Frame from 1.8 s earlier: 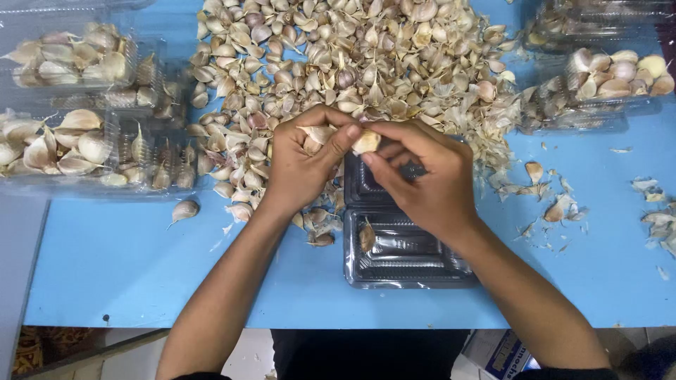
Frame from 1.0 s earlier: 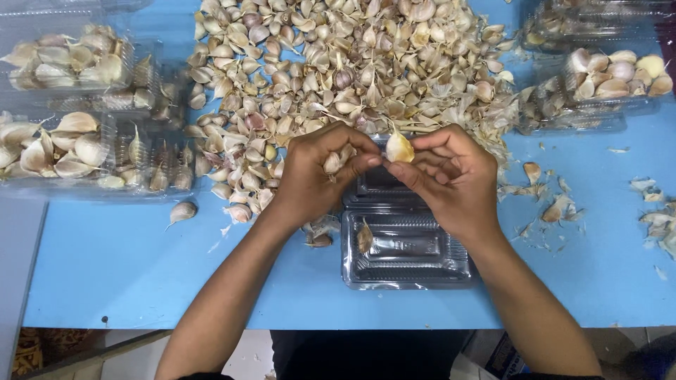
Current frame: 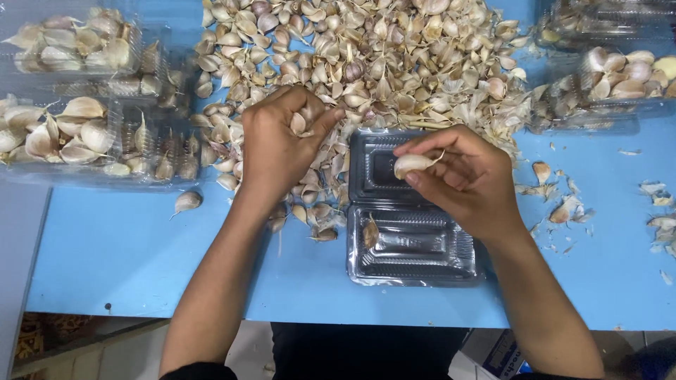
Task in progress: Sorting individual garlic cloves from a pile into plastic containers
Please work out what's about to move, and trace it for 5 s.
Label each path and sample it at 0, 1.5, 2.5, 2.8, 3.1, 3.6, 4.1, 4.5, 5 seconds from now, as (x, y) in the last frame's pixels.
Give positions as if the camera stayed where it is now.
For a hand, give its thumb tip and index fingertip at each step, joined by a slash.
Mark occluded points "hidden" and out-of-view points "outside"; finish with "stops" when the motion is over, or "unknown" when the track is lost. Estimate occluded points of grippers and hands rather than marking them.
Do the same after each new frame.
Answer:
plump yellowish garlic clove: (413, 164) (376, 249) stops
small tan garlic clove: hidden hidden hidden (303, 107) (326, 117) (370, 138) (372, 261) (366, 259) (366, 259)
large cream garlic clove: hidden hidden hidden hidden hidden (304, 116) (308, 112) (321, 120) (337, 131)
left hand: (337, 111)/(319, 117) (313, 109)/(303, 67) (344, 134)/(313, 126) (312, 120)/(315, 111) (332, 126)/(318, 117) (336, 108)/(326, 111) (326, 104)/(329, 103) (312, 112)/(333, 90) (336, 104)/(336, 116)
right hand: (405, 175)/(410, 149) (367, 259)/(358, 239) (335, 120)/(337, 121) (375, 81)/(366, 20) (326, 125)/(324, 99) (371, 138)/(364, 127) (369, 261)/(372, 256) (372, 222)/(370, 206) (336, 146)/(345, 127)

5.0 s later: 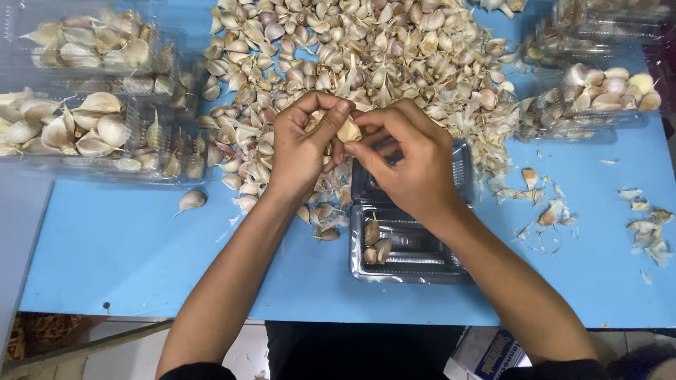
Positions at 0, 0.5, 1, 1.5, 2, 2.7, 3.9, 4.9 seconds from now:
large cream garlic clove: (348, 130) (383, 130) (395, 139) (409, 150) (405, 150) (406, 150) (412, 172) (396, 152)
left hand: (347, 105)/(346, 116) (371, 125)/(375, 115) (388, 144)/(389, 120) (399, 156)/(400, 145) (384, 149)/(392, 148) (407, 171)/(400, 133) (407, 172)/(416, 157) (395, 167)/(409, 134)
right hand: (347, 143)/(357, 125) (396, 140)/(391, 114) (401, 157)/(408, 137) (419, 154)/(413, 146) (412, 158)/(405, 134) (417, 154)/(419, 134) (428, 157)/(431, 166) (489, 112)/(474, 97)

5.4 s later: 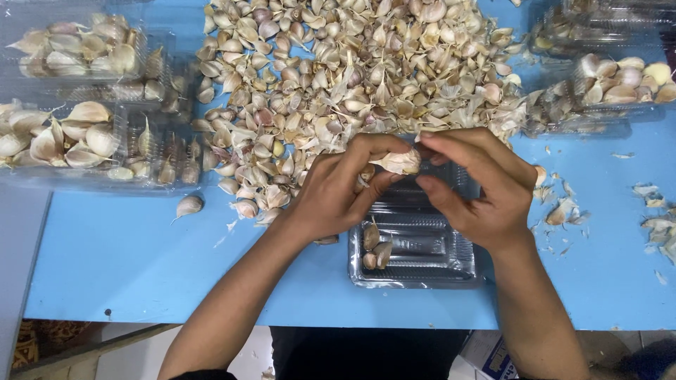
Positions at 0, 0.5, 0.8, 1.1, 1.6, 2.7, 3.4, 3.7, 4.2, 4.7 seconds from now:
large cream garlic clove: (399, 161) (400, 171) (396, 231) (393, 231) stops
slender pointed garlic clove: hidden hidden hidden hidden (375, 166) (409, 147) (407, 238) (402, 226) (399, 235) (399, 235)
plump pinkish garlic clove: hidden hidden hidden hidden hidden hidden (308, 122) (328, 127) (365, 149) (371, 148)
left hand: (391, 175)/(399, 149) (395, 183)/(401, 159) (396, 239)/(399, 234) (394, 241)/(392, 224) (384, 176)/(409, 142) (329, 131)/(327, 132) (316, 140)/(332, 117) (348, 137)/(341, 115) (391, 162)/(388, 149) (391, 153)/(405, 144)
right hand: (419, 176)/(427, 137) (516, 103)/(523, 103) (508, 101)/(506, 97) (499, 103)/(499, 102) (425, 162)/(422, 149) (423, 153)/(420, 138) (419, 237)/(412, 236) (411, 227)/(419, 229) (410, 178)/(413, 148) (393, 178)/(396, 163)

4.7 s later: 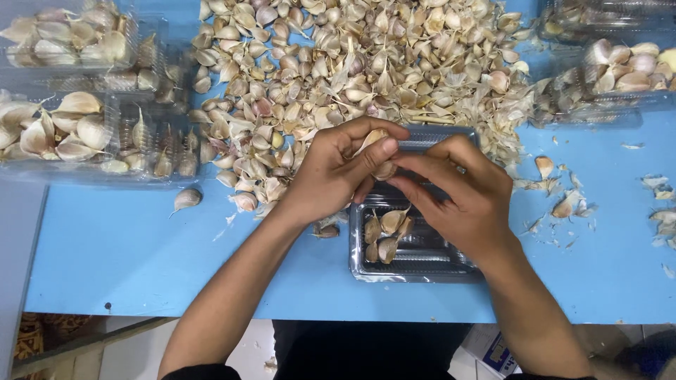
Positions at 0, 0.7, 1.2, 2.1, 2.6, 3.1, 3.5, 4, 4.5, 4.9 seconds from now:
small brownish garlic clove: (386, 169) (396, 238) (400, 257) stops
plump pinkish garlic clove: (372, 140) (341, 120) (334, 118) (410, 196) (404, 229) stops
pale garlic clove with thin stem: hidden hidden hidden hidden hidden (380, 201) (397, 175) (440, 152) (450, 147) (439, 201)
narrow curved garlic clove: hidden hidden hidden hidden hidden hidden (349, 153) (300, 95) (328, 105) (352, 114)
left hand: (392, 146)/(407, 137) (364, 117)/(383, 116) (361, 115)/(381, 113) (347, 109)/(394, 126) (335, 99)/(380, 125) (358, 133)/(375, 137) (347, 167)/(352, 128) (304, 75)/(299, 64) (287, 74)/(324, 108) (354, 122)/(344, 104)
right hand: (394, 172)/(398, 156) (405, 244)/(409, 236) (402, 261)/(414, 251) (419, 205)/(410, 182) (415, 231)/(432, 222) (370, 219)/(385, 196) (399, 188)/(396, 161) (443, 161)/(439, 138) (454, 155)/(449, 129) (446, 209)/(437, 201)

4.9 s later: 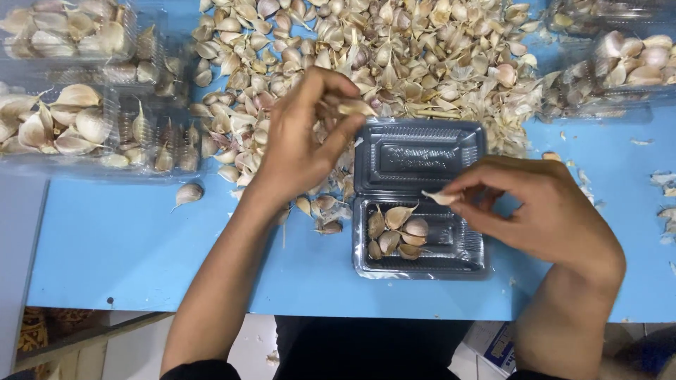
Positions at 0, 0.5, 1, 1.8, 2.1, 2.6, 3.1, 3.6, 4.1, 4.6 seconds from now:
pale garlic clove with thin stem: (445, 197) (421, 216) (415, 216) stops
narrow curved garlic clove: (357, 108) (412, 181) (415, 185) (439, 218) (428, 217) (435, 223) stops
left hand: (359, 116)/(349, 97) (418, 192)/(416, 174) (419, 188)/(414, 178) (409, 164)/(415, 152) (293, 73)/(301, 63) (268, 91)/(272, 68) (298, 47)/(264, 9) (317, 29)/outside (320, 32)/(294, 4) (316, 31)/(290, 11)
right hand: (453, 206)/(444, 197) (430, 225)/(423, 219) (434, 219)/(432, 219) (456, 225)/(448, 212) (440, 223)/(446, 213) (440, 208)/(444, 186) (443, 197)/(445, 176) (441, 192)/(442, 175) stops

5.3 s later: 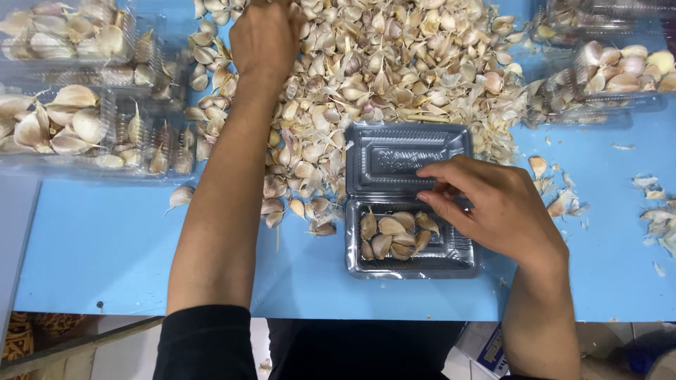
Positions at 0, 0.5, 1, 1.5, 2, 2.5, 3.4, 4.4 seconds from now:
slim white garlic clove: hidden hidden hidden (361, 185) (423, 168) (453, 201) hidden (439, 243)
handful of garlic cloves: hidden (267, 18) (277, 77) (343, 143) (318, 154) (312, 149) (340, 175) (316, 151)
left hand: (294, 18)/(281, 20) (269, 4)/(265, 6) (248, 20)/(280, 35) (365, 126)/(365, 140) (314, 112)/(331, 132) (298, 104)/(323, 123) (356, 145)/(365, 174) (315, 102)/(330, 129)
right hand: (425, 195)/(424, 177) (422, 194)/(421, 177) (412, 196)/(412, 180) (357, 199)/(369, 172) (427, 178)/(433, 161) (457, 204)/(449, 195) (427, 219)/(436, 202) (443, 247)/(436, 240)

